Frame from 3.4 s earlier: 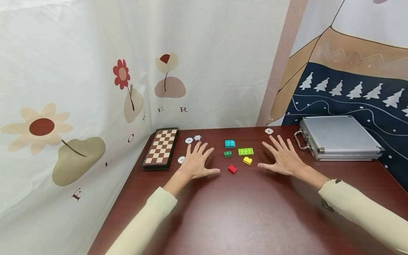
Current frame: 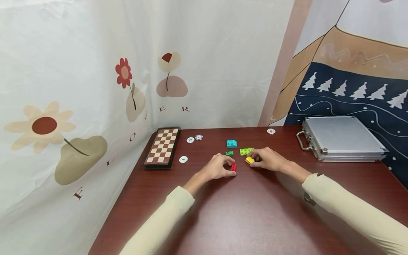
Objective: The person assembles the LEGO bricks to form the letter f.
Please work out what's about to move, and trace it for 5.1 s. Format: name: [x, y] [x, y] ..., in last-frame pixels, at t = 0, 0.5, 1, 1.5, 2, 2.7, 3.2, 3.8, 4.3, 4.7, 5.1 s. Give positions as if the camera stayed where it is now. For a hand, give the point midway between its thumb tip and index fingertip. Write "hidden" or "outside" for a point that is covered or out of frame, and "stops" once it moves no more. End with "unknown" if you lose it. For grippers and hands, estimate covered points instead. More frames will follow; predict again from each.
yellow LEGO brick: [250, 160] [250, 162] [250, 163] [250, 164] [243, 162] [237, 165] [234, 165] [233, 166] stops
right hand: [244, 162] [243, 164] [243, 164] [242, 165] [237, 165] [230, 167] [227, 168] [226, 169] [226, 171] [225, 171] [231, 160]

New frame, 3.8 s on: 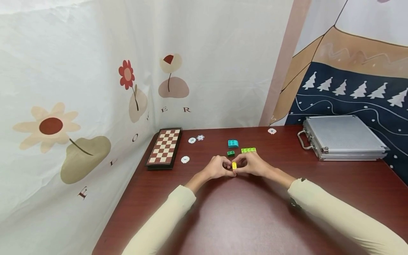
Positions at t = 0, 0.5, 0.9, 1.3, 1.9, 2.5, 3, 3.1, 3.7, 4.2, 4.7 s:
long lime green LEGO brick: [249, 150] [249, 150] [249, 150] [249, 150] [249, 150] [249, 150] [248, 151] [248, 151] [248, 153] [244, 158] [238, 162]
right hand: [227, 168] [227, 170] [227, 170] [233, 160] [242, 150] [242, 150] [241, 152] [241, 153] [240, 155] [236, 160] [230, 164]

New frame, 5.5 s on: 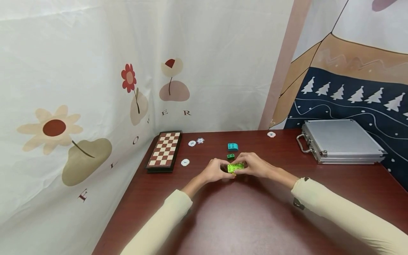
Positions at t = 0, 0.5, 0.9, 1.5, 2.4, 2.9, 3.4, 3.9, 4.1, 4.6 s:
small dark green LEGO brick: [231, 156] [231, 156] [231, 156] [231, 156] [231, 156] [231, 156] [234, 155] [237, 156] [237, 156] [241, 158]
right hand: [227, 170] [226, 170] [227, 170] [227, 168] [231, 153] [227, 155] [229, 157] [234, 156] [232, 156] [235, 158]

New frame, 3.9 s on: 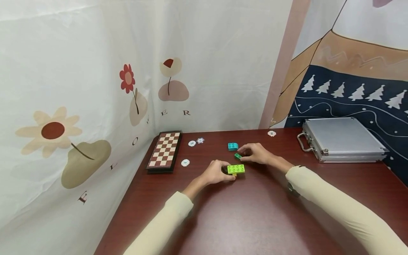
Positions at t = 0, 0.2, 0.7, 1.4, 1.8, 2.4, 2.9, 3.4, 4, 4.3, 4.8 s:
small dark green LEGO brick: [238, 156] [238, 156] [242, 158] [248, 157] [243, 158] [237, 163] [236, 165] stops
right hand: [234, 156] [233, 156] [236, 158] [241, 158] [237, 159] [230, 164] [228, 167] [228, 168] [228, 169] [228, 168] [230, 162]

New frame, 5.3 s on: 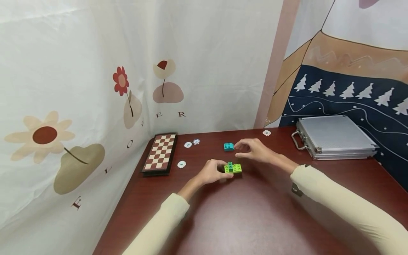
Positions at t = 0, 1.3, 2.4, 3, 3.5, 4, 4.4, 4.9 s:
turquoise LEGO brick: [229, 147] [229, 146] [236, 153] [241, 159] [242, 155] [238, 153] [234, 157] [233, 161]
right hand: [230, 153] [224, 145] [232, 153] [237, 160] [237, 156] [233, 154] [229, 159] [228, 162]

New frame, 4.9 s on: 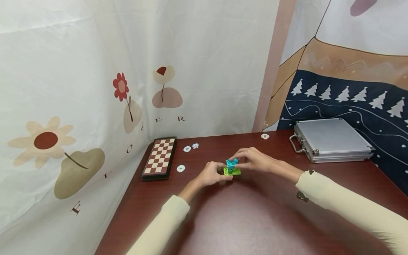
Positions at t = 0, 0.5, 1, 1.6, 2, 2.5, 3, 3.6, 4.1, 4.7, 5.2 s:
red LEGO brick: hidden hidden hidden hidden hidden hidden hidden hidden [233, 179] [239, 175] [241, 171]
yellow LEGO brick: hidden hidden hidden hidden hidden hidden hidden hidden [232, 176] [239, 170] [241, 166]
long lime green LEGO brick: [232, 172] [232, 172] [232, 172] [232, 172] [232, 172] [232, 172] [232, 172] [232, 172] [234, 171] [239, 165] [242, 161]
small dark green LEGO brick: [230, 170] [230, 170] [230, 170] [230, 170] [230, 170] [230, 170] [230, 170] [231, 170] [232, 168] [237, 162] [239, 159]
turquoise LEGO brick: [232, 164] [232, 164] [232, 164] [231, 164] [232, 164] [233, 164] [233, 165] [232, 165] [234, 162] [240, 157] [242, 154]
left hand: [226, 174] [226, 174] [226, 174] [226, 174] [226, 174] [226, 174] [226, 174] [226, 173] [225, 168] [230, 163] [232, 158]
right hand: [227, 165] [227, 166] [227, 166] [226, 166] [227, 166] [227, 167] [227, 168] [228, 168] [228, 165] [235, 160] [240, 158]

